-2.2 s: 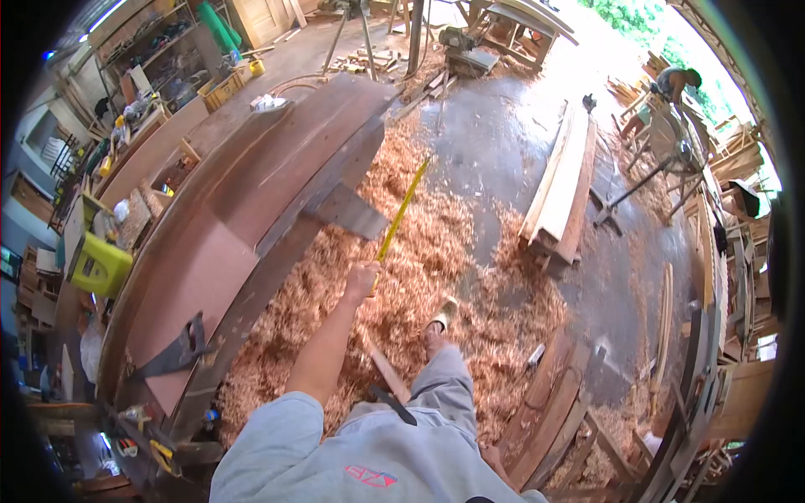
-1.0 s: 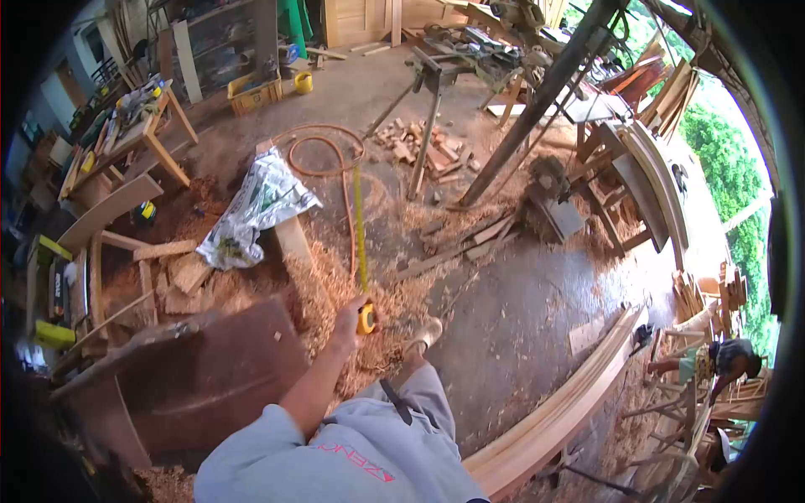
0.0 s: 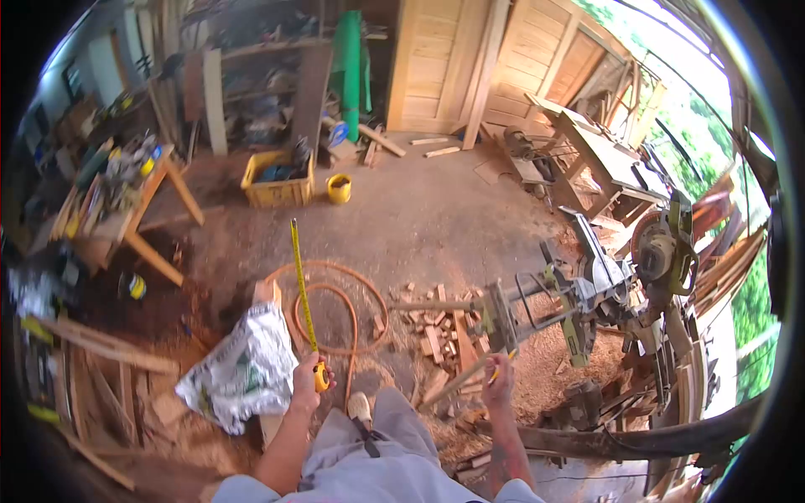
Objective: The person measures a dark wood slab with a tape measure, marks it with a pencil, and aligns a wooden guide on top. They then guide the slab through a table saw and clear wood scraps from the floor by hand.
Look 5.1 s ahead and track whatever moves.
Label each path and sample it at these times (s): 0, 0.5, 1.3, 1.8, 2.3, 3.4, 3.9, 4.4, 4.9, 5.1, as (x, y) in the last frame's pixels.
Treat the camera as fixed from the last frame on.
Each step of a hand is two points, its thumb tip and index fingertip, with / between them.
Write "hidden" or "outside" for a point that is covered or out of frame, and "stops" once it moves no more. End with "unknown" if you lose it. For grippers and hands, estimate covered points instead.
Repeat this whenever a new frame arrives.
yellow tape measure: (321, 376) (323, 256) (460, 141) (546, 164) (604, 184) (672, 241) (683, 247) (687, 240) (693, 218) (691, 205)
yellow pencil: (498, 370) (505, 252) (497, 148) (560, 177) (609, 186) (672, 247) (681, 255) (684, 249) (690, 226) (686, 209)
left hand: (314, 354)/(323, 362) (321, 241)/(325, 248) (468, 138)/(467, 143) (553, 165)/(552, 168) (607, 186)/(607, 189) (664, 216)/(663, 220) (679, 224)/(678, 228) (678, 211)/(678, 215) (671, 188)/(671, 190) (668, 181)/(667, 180)
right hand: (492, 363)/(495, 359) (431, 215)/(430, 218) (489, 141)/(489, 148) (557, 171)/(556, 176) (605, 178)/(608, 187) (669, 243)/(668, 246) (679, 253)/(678, 255) (682, 247)/(681, 249) (689, 227)/(689, 227) (688, 214)/(688, 215)

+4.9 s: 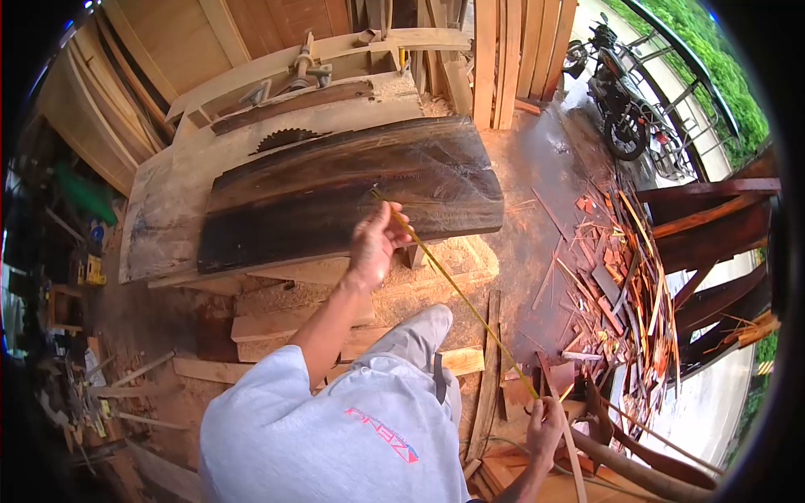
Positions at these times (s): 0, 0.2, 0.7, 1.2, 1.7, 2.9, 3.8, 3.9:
yellow tape measure: (543, 409) (602, 312) (564, 86) (480, 73) (464, 73) (444, 65) stops
yellow pencil: (563, 395) (589, 298) (580, 84) (459, 65) (443, 67) (456, 73) stops
left hand: (385, 206)/(400, 212) (382, 163)/(386, 155) (386, 177)/(386, 180) (489, 241)/(483, 250) (489, 238)/(483, 248) (488, 87)/(480, 93) (445, 76)/(444, 76) (443, 76)/(443, 73)
right hand: (541, 403)/(542, 403) (598, 324)/(600, 324) (572, 97)/(573, 98) (469, 79)/(469, 76) (456, 78)/(456, 75) (448, 72)/(445, 72) (442, 73)/(445, 72) (439, 74)/(444, 73)

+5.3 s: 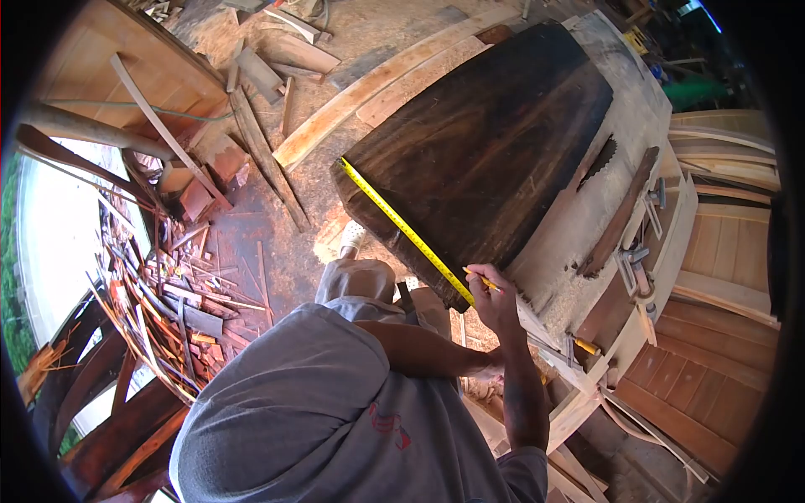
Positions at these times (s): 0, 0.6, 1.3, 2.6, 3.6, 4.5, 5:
yellow tape measure: (506, 365) (506, 363) (503, 361) (545, 350) (218, 83) outside outside
yellow pencil: (484, 280) (482, 280) (484, 282) (554, 366) (271, 147) (454, 44) (540, 76)
left hand: (528, 367)/(526, 369) (519, 376)/(517, 375) (525, 374)/(525, 371) (545, 332)/(545, 336) (238, 66)/(241, 80) outside outside
right hand: (473, 275)/(471, 270) (473, 276)/(470, 271) (471, 276)/(467, 273) (528, 359)/(559, 333) (252, 145)/(270, 141) (459, 32)/(466, 46) (591, 35)/(588, 57)

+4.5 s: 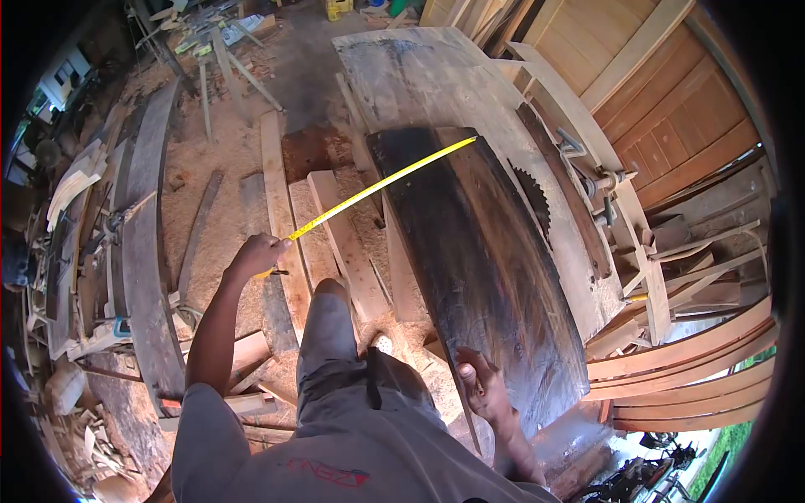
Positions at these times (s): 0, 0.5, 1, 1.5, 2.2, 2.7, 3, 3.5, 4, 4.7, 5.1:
yellow tape measure: (264, 267) (281, 142) (275, 154) (281, 145) (303, 137) (304, 133) (298, 135) (258, 208) (253, 238) (257, 270) (255, 278)
yellow pencil: (478, 381) (505, 281) (517, 207) (521, 158) (510, 158) (508, 154) (505, 153) (499, 143) (508, 147) (498, 138) (502, 138)
left hand: (288, 243)/(276, 260) (294, 210)/(280, 225) (292, 219)/(278, 234) (297, 208)/(285, 221) (304, 203)/(288, 218) (302, 203)/(289, 218) (297, 204)/(286, 220) (259, 255)/(260, 274) (257, 275)/(259, 296) (258, 293)/(262, 314) (259, 301)/(263, 320)
right hand: (462, 367)/(463, 353) (502, 192)/(500, 198) (504, 148)/(501, 149) (500, 156)/(497, 157) (494, 154)/(495, 156) (491, 152)/(490, 153) (492, 154)/(490, 154) (489, 143)/(487, 146) (495, 148)/(491, 153) (487, 139)/(484, 142) (491, 143)/(487, 145)

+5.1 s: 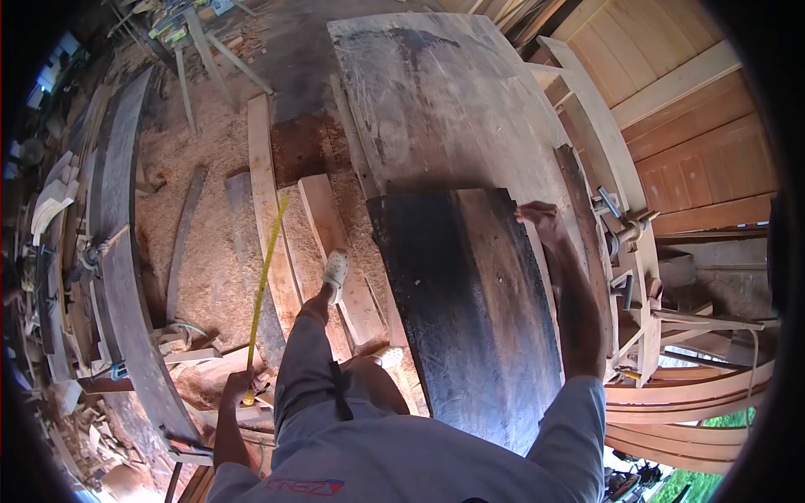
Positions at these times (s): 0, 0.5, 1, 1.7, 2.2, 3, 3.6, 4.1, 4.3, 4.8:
yellow tape measure: (248, 396) (248, 401) (273, 413) (297, 455) (308, 465) (181, 450) stops
yellow pencil: (538, 210) (567, 232) (478, 379) (393, 442) hidden hidden hidden outside outside outside
left hand: (251, 367)/(257, 384) (249, 372)/(257, 386) (268, 371)/(278, 389) (291, 431)/(315, 430) (305, 448)/(315, 453) (187, 440)/(179, 442) outside outside outside/(351, 498) outside
right hand: (524, 215)/(518, 214) (556, 233)/(549, 233) (503, 384)/(483, 373) (395, 458)/(388, 453) (362, 483)/(358, 478) (385, 502)/(375, 487) outside outside outside (413, 496)/(418, 485)

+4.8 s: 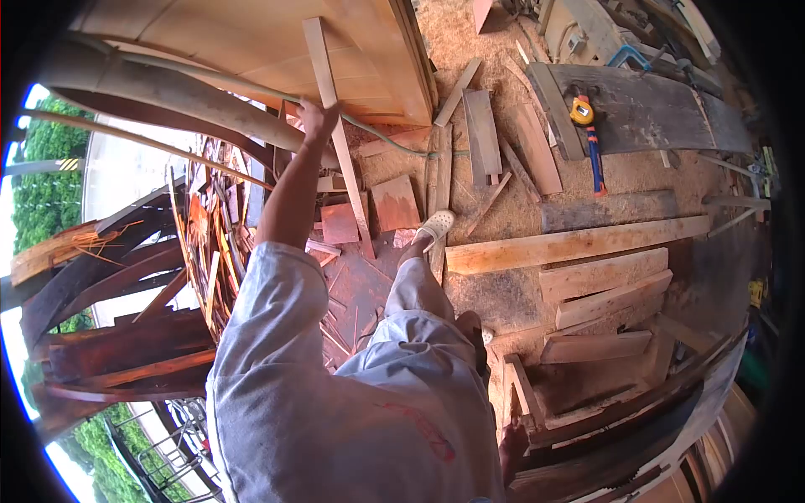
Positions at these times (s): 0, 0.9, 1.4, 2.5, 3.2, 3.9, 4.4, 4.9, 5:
yellow pencil: (540, 429) (467, 416) (441, 437) outside outside outside outside stops
long thin pale wooden guide strip: (340, 138) (442, 269) (478, 424) (589, 423) outside outside outside outside outside
left hand: (344, 108)/(312, 104) (450, 325)/(470, 301) (436, 347)/(416, 327) (462, 263)/(463, 285) (597, 472)/(595, 469) (600, 474)/(606, 465) stops
right hand: (508, 426)/(513, 424) (425, 377)/(502, 353) (418, 408)/(469, 385) (533, 468)/(522, 497) outside outside outside stops

